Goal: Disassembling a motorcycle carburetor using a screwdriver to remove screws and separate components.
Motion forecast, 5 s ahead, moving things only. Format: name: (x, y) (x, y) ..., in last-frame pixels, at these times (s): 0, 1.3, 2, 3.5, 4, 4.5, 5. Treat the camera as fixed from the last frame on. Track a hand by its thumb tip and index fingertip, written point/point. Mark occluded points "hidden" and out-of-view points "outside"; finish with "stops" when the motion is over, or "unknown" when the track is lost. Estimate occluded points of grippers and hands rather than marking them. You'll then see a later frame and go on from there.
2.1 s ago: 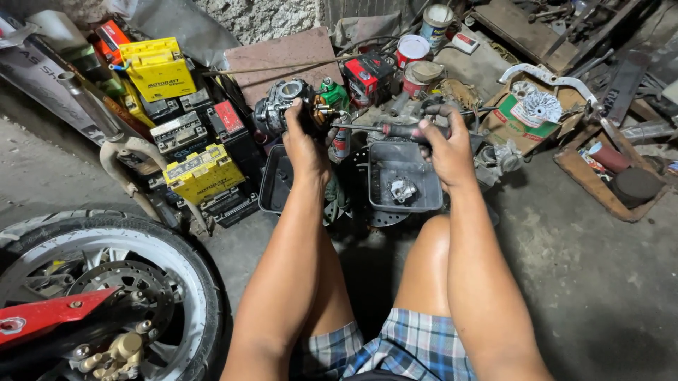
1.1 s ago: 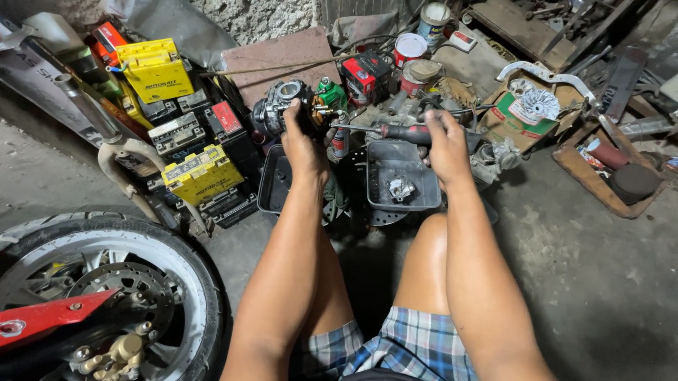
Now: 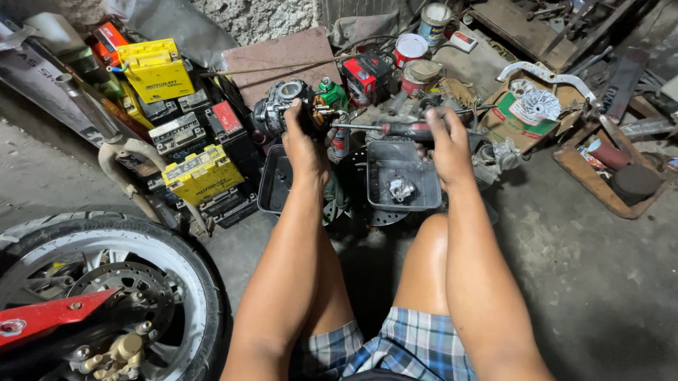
metal carburetor body: (286, 108) (279, 113) (283, 109) (322, 115) (322, 116) (328, 117) (350, 123)
red and black screwdriver: (396, 129) (382, 140) (387, 148) (421, 127) (417, 131) (421, 122) (397, 131)
orange carburetor float: (319, 108) (308, 107) (314, 106) (354, 116) (353, 118) (355, 118) (373, 122)
left hand: (299, 98)/(317, 109) (280, 96)/(296, 97) (287, 97)/(306, 97) (334, 102)/(348, 107) (328, 102)/(346, 107) (330, 102)/(350, 107) (347, 113)/(366, 123)
right hand: (428, 112)/(423, 115) (387, 150)/(391, 135) (384, 159)/(384, 152) (406, 136)/(411, 138) (410, 144)/(413, 144) (389, 125)/(401, 119) (368, 140)/(387, 113)

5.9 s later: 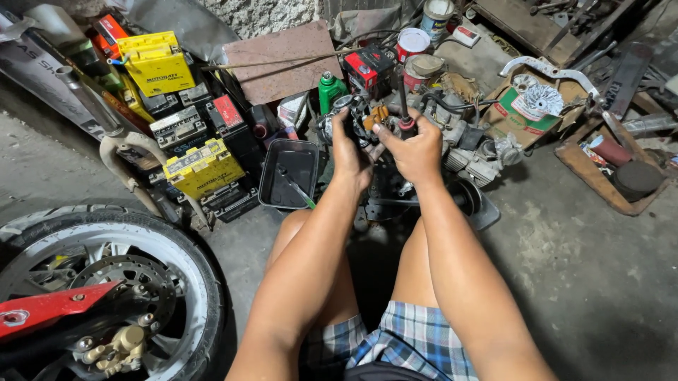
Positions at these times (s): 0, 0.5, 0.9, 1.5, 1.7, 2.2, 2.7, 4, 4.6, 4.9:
metal carburetor body: (349, 119) (333, 125) (332, 127) (330, 124) (330, 125) (329, 124) (327, 123) (333, 124) (330, 122) (320, 121)
red and black screwdriver: (406, 121) (422, 115) (413, 126) (415, 125) (418, 123) (434, 115) (434, 133) (407, 126) (386, 122) (389, 128)
orange carburetor float: (375, 116) (397, 123) (397, 140) (401, 163) stops
left hand: (346, 104)/(360, 112) (336, 108)/(349, 116) (334, 109)/(349, 116) (334, 105)/(350, 114) (335, 104)/(351, 114) (334, 104)/(351, 113) (331, 104)/(351, 112) (338, 105)/(355, 116) (340, 105)/(356, 125) (331, 104)/(345, 126)
right hand: (375, 127)/(389, 108) (397, 125)/(411, 123) (402, 138)/(415, 137) (410, 134)/(420, 134) (414, 129)/(422, 132) (428, 109)/(428, 114) (437, 114)/(435, 114) (416, 108)/(411, 109) (377, 124)/(374, 125) (411, 117)/(404, 122)

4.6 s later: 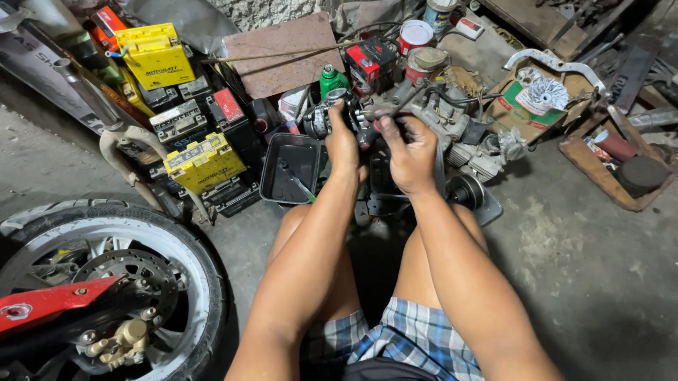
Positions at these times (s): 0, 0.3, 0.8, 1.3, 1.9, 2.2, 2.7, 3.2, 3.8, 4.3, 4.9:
metal carburetor body: (333, 115) (323, 114) (317, 113) (316, 113) (310, 110) (311, 111) (312, 111) (310, 110) (309, 107) (311, 104) (321, 117)
red and black screwdriver: (390, 115) (393, 121) (375, 122) (397, 118) (392, 120) (393, 120) (392, 121) (391, 121) (380, 127) (407, 134) (402, 130)
left hand: (343, 97)/(359, 118) (334, 97)/(348, 119) (319, 97)/(338, 116) (322, 96)/(337, 119) (323, 95)/(331, 124) (322, 98)/(331, 125) (324, 92)/(340, 116) (312, 92)/(331, 103) (309, 95)/(328, 99) (306, 91)/(329, 98) (321, 107)/(342, 114)
right hand: (381, 118)/(378, 118) (416, 110)/(408, 116) (417, 113)/(415, 97) (435, 104)/(422, 109) (426, 106)/(417, 109) (420, 105)/(416, 112) (418, 105)/(412, 111) (415, 109)/(412, 111) (381, 123)/(376, 116) (415, 108)/(411, 107) (413, 111)/(415, 97)

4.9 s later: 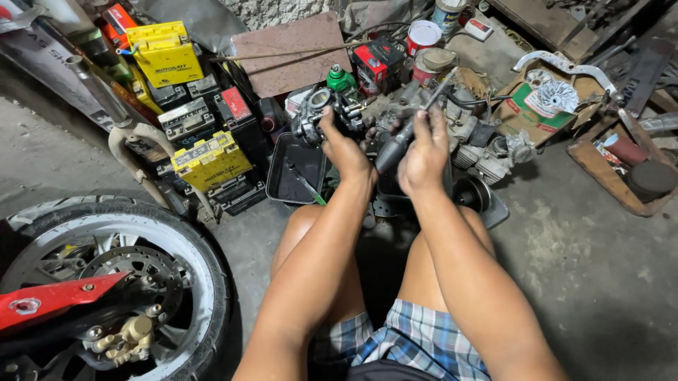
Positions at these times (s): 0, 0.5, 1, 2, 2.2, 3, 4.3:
metal carburetor body: (326, 115) (317, 110) (304, 93) (300, 88) stops
red and black screwdriver: (408, 129) (402, 115) (415, 103) (403, 123) stops
left hand: (326, 106)/(348, 113) (310, 97)/(330, 104) (313, 90)/(316, 94) (305, 89)/(309, 93) (310, 91)/(312, 94) stops
right hand: (419, 111)/(421, 97) (391, 121)/(413, 104) (421, 120)/(429, 103) (418, 129)/(420, 114) (418, 131)/(420, 118) (421, 131)/(421, 118) (422, 127)/(424, 117)

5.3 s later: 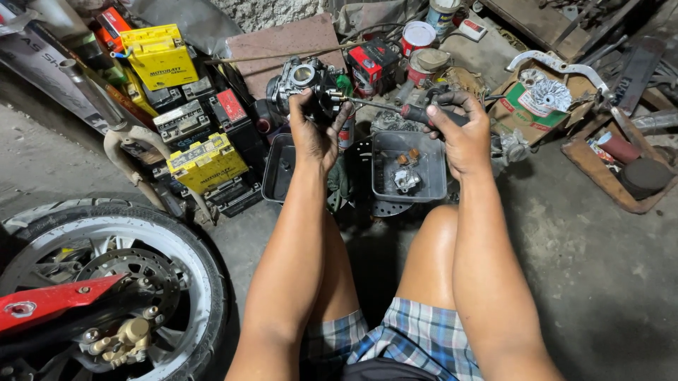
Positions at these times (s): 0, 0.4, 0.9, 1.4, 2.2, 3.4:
right hand: (430, 107)/(442, 99) (432, 107)/(446, 97) (437, 103)/(447, 95) (440, 100)/(445, 97) (421, 121)/(439, 100) (441, 95)/(443, 111)

